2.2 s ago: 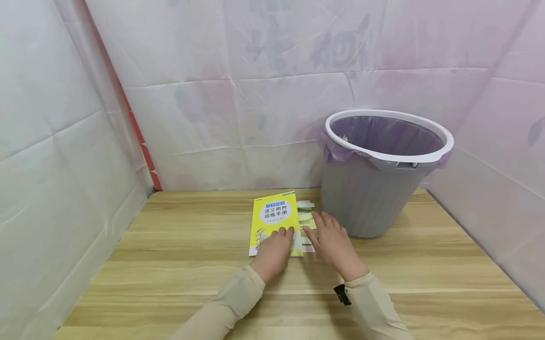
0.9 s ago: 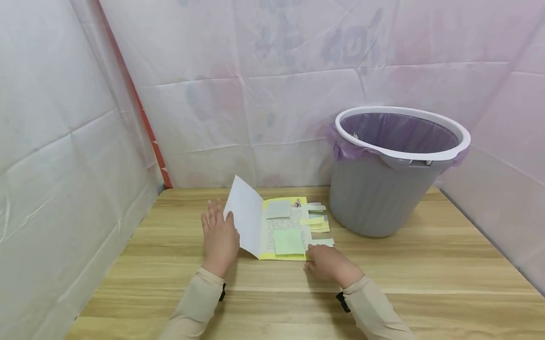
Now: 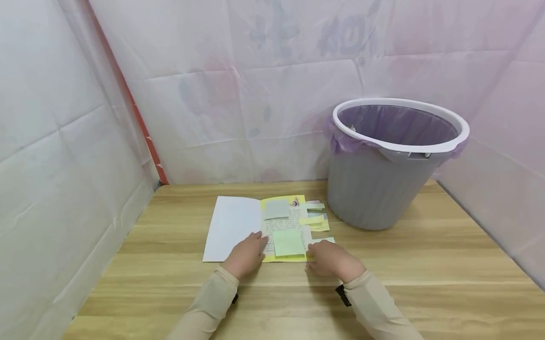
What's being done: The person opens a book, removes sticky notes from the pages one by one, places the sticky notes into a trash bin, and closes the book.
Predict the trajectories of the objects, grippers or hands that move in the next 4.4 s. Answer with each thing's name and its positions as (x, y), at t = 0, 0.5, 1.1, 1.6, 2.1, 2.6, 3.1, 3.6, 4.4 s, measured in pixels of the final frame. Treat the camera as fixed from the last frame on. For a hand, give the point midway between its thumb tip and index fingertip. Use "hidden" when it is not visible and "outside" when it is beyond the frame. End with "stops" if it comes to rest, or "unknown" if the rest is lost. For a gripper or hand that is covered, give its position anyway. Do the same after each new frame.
green square sticky note: (289, 243) (289, 243) (283, 247) (284, 244) (288, 234) (296, 226) (305, 213) (330, 160) (391, 135)
right hand: (317, 265) (313, 260) (298, 258) (301, 248) (309, 238) (318, 228) (327, 217) (361, 173) (419, 128)

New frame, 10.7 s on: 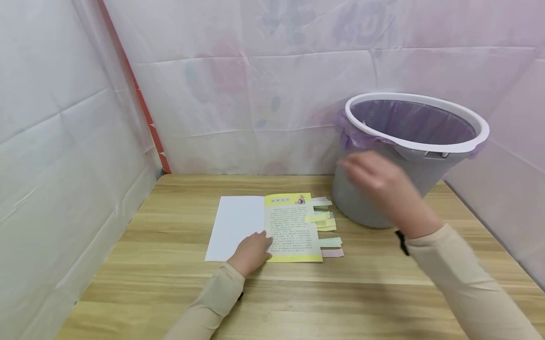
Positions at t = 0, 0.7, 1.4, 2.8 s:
yellow sticky tab: (317, 218) (309, 218) (311, 216) (385, 109)
right hand: (357, 168) (325, 224) (326, 219) (409, 110)

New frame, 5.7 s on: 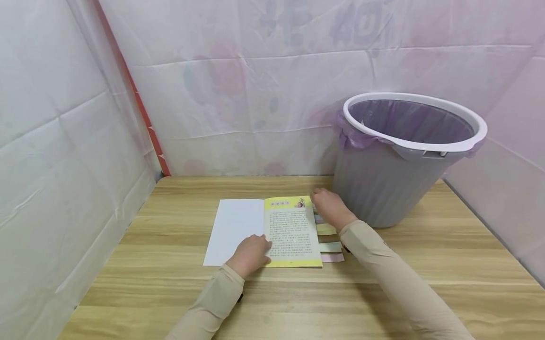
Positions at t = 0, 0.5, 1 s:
pale blue-green sticky tab: (313, 197) (316, 177) (373, 119)
right hand: (324, 202) (326, 180) (394, 118)

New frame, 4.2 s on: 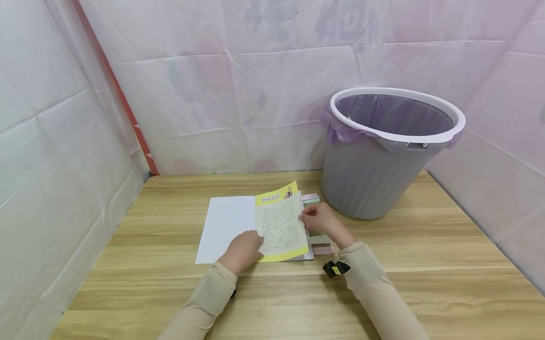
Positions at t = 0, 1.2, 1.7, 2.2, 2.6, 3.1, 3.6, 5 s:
green square sticky note: hidden (280, 225) (280, 225) (278, 222) (277, 219) (283, 213) (285, 210) (312, 152)
left hand: (270, 253) (274, 251) (265, 257) (269, 264) stops
right hand: (309, 220) (299, 251) (298, 261) (295, 236) (294, 229) (303, 220) (307, 216) (351, 166)

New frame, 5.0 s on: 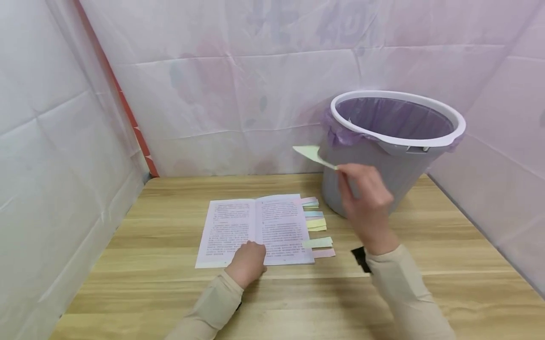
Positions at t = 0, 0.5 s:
green square sticky note: (313, 155) (393, 114)
right hand: (352, 169) (429, 113)

